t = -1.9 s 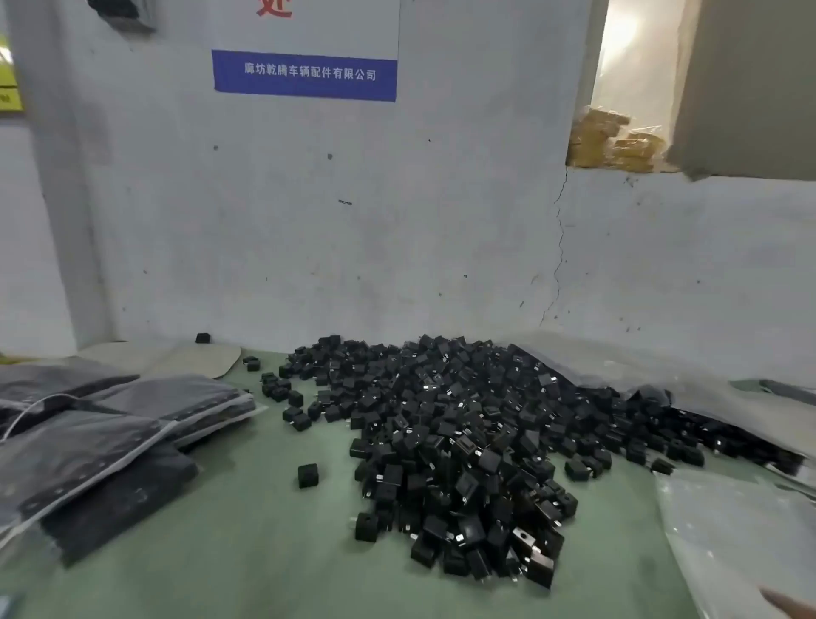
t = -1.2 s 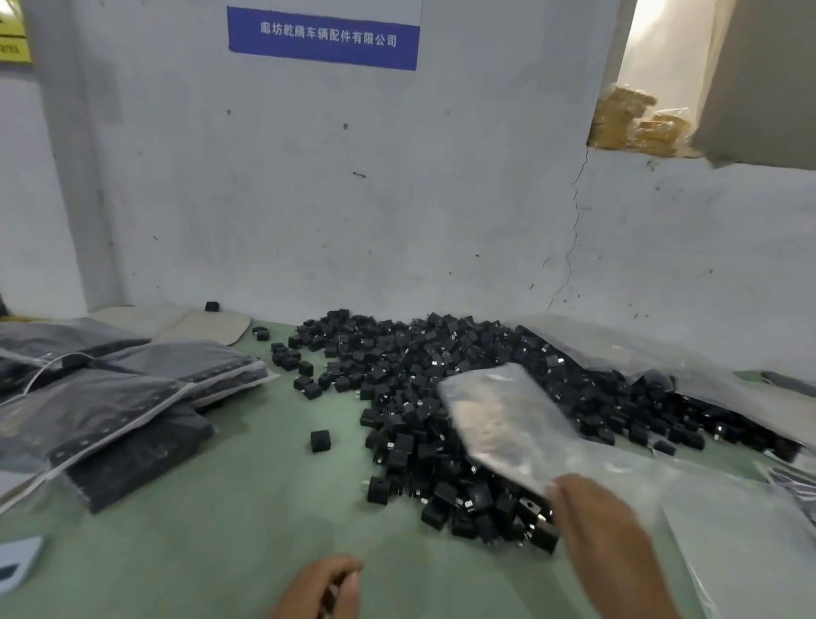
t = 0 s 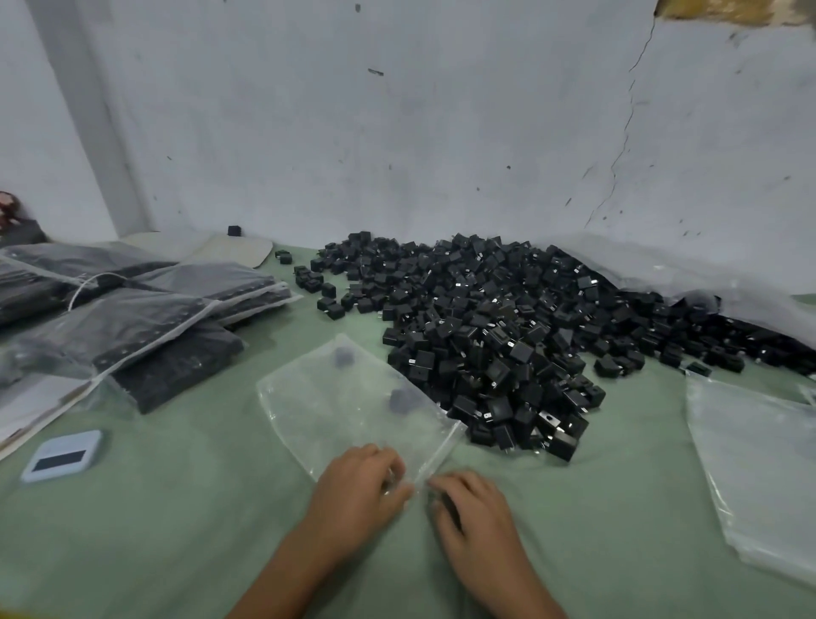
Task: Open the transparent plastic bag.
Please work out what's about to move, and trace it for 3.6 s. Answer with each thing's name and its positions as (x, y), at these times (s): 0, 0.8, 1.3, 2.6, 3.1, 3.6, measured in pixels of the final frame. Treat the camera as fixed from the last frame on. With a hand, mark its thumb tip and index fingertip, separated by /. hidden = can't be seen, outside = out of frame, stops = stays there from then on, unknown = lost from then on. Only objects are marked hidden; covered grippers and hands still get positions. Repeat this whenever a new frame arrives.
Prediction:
transparent zip bag: (357, 415) (341, 418) (356, 418) (401, 451) (327, 436) (268, 423)
left hand: (415, 481)/(403, 471) (397, 458)/(393, 462) (395, 449)/(389, 436) (475, 486)/(494, 433) unknown
right hand: (434, 501)/(425, 481) (406, 478)/(399, 459) (416, 481)/(401, 463) unknown

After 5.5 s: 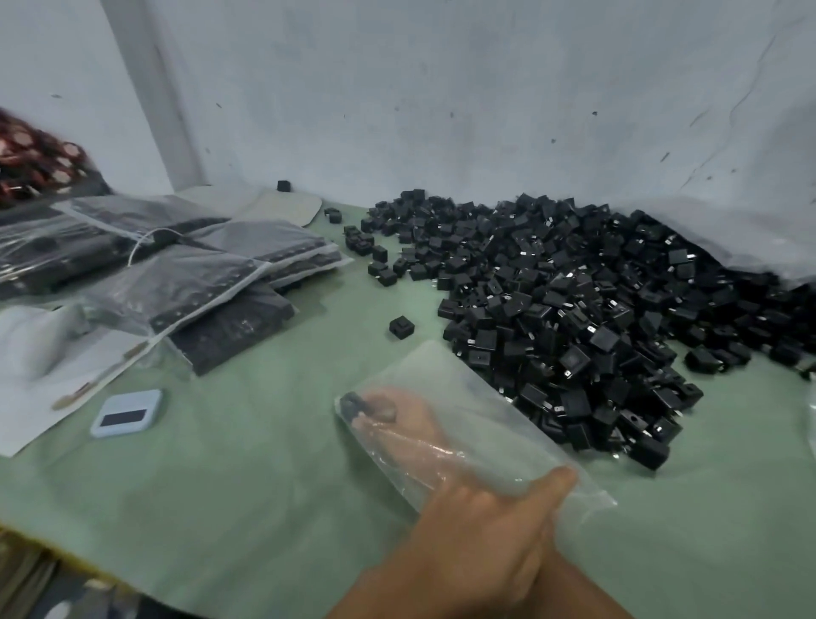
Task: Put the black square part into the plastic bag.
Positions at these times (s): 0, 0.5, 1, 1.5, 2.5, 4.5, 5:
transparent zip bag: (462, 447) (472, 455) (474, 460) (478, 457) (472, 459) (500, 464) (497, 463)
black square part: hidden hidden hidden hidden (588, 404) hidden (396, 388)
left hand: (545, 514)/(577, 449) (459, 427)/(473, 399) (358, 386)/(358, 396) (367, 385)/(367, 400) (376, 381)/(374, 399) (371, 387)/(378, 397) (392, 369)/(395, 382)

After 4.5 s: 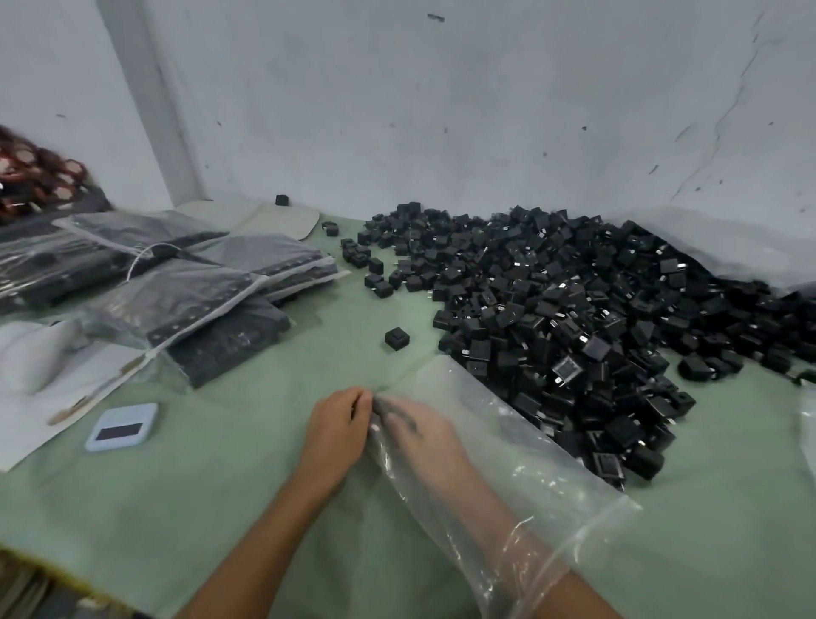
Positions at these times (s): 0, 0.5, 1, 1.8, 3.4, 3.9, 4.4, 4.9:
transparent zip bag: (495, 475) (492, 474) (487, 479) (479, 484) (480, 443) (479, 446) (497, 477) (493, 479)
black square part: hidden hidden hidden (626, 436) (410, 396) (401, 394) stops
left hand: (365, 399)/(373, 408) (387, 381)/(389, 393) (389, 384)/(388, 394) (391, 373)/(390, 392) (532, 533)/(552, 480) (531, 552)/(561, 494) (381, 382)/(390, 373) (399, 386)/(403, 383)

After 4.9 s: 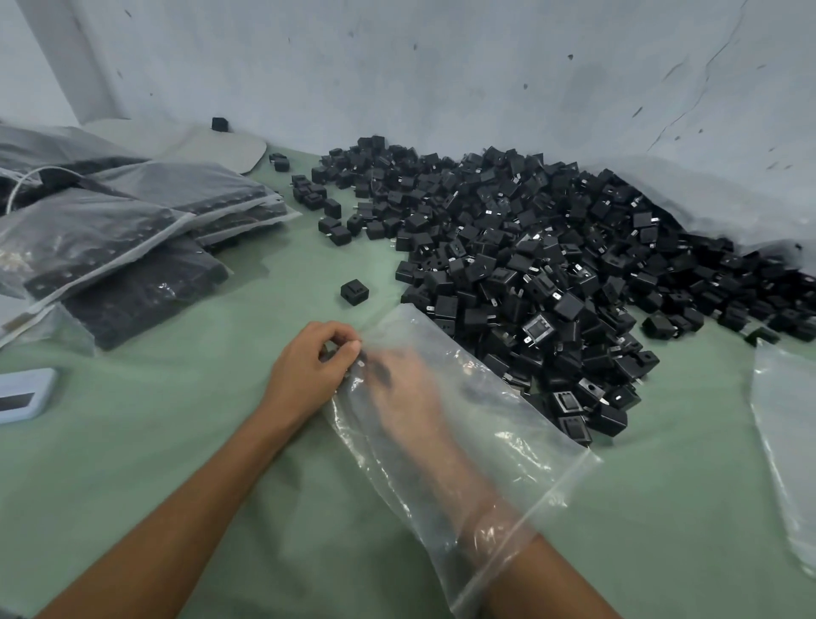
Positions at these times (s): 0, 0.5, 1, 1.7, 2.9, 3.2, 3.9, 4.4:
transparent zip bag: (456, 444) (448, 443) (447, 443) (450, 443) (453, 444) (448, 451) stops
black square part: (574, 430) (574, 430) (575, 414) (451, 459) (362, 348) (365, 356) stops
black square part: hidden hidden hidden hidden hidden hidden (514, 405) (542, 400)
left hand: (356, 346)/(360, 343) (353, 348)/(359, 344) (355, 347)/(360, 345) (358, 347)/(361, 342) (357, 345)/(372, 328) (352, 348)/(377, 332) stops
right hand: (351, 363)/(351, 375) (426, 446)/(415, 420) (554, 426)/(562, 412) (464, 462)/(440, 450) (374, 348)/(360, 334) (367, 353)/(362, 344) (515, 607)/(479, 566) (527, 406)/(529, 392)

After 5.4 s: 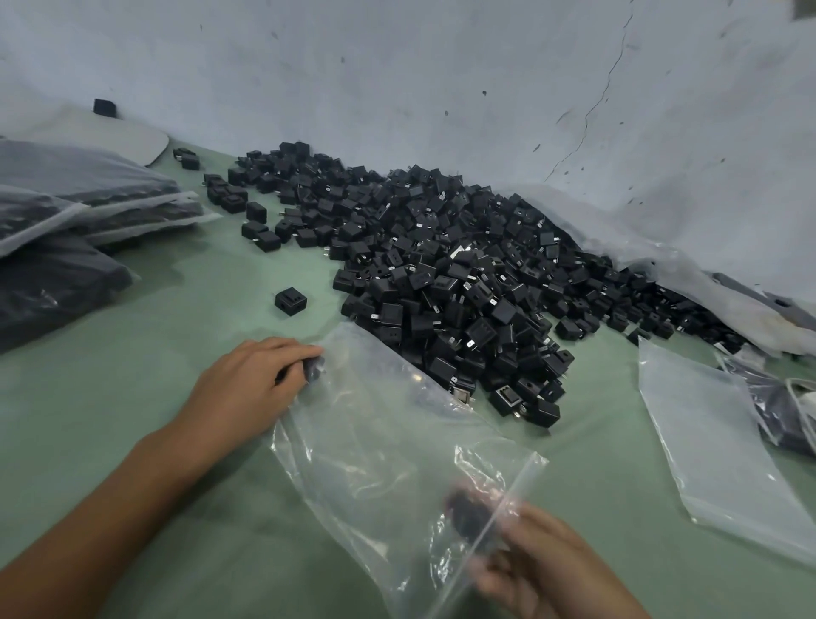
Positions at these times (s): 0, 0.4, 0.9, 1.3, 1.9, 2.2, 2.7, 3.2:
transparent zip bag: (398, 462) (404, 465) (407, 461) (398, 470) (396, 476) (392, 476) stops
black square part: (468, 513) (345, 386) (337, 353) (323, 360) (326, 366) (317, 364) stops
black square part: (463, 392) (463, 392) (463, 392) (463, 392) (463, 392) (463, 392) (463, 392) (477, 404)
left hand: (296, 358)/(324, 346) (298, 358)/(322, 345) (299, 360)/(321, 346) (288, 364)/(309, 329) (308, 359)/(326, 339) stops
right hand: (483, 544)/(456, 515) (347, 386)/(334, 379) (333, 358)/(329, 346) (325, 376)/(319, 353) (320, 384)/(326, 347) (348, 431)/(351, 385) (540, 410)/(522, 399) (454, 423)/(464, 398)

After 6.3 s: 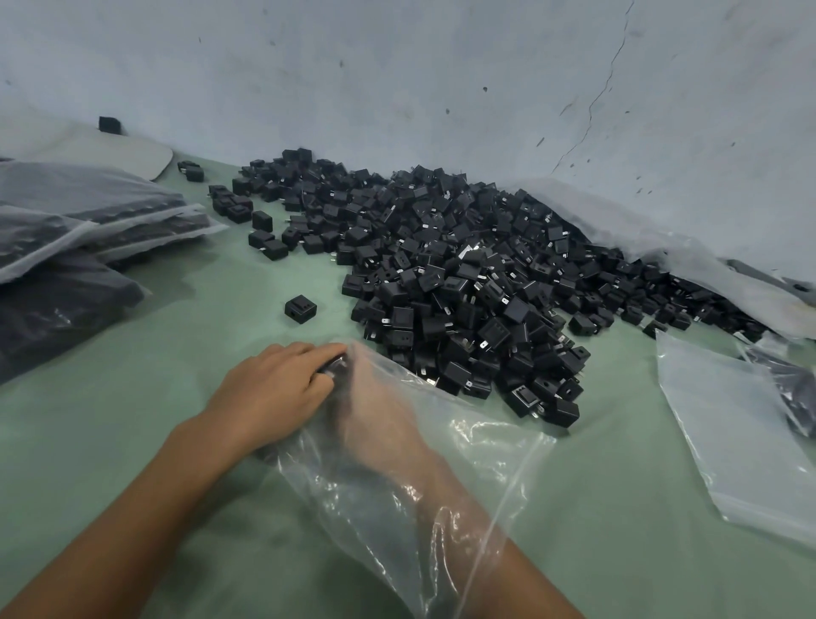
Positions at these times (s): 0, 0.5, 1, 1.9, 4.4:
transparent zip bag: (411, 470) (404, 470) (403, 474) (407, 470) (394, 456)
black square part: (523, 400) (523, 400) (522, 404) (417, 483) hidden
left hand: (320, 365)/(346, 335) (317, 366)/(343, 336) (317, 366)/(343, 337) (318, 367)/(343, 339) (505, 481)/(484, 451)
right hand: (343, 384)/(347, 339) (596, 487)/(580, 496) (518, 405)/(523, 394) (415, 506)/(394, 478) unknown

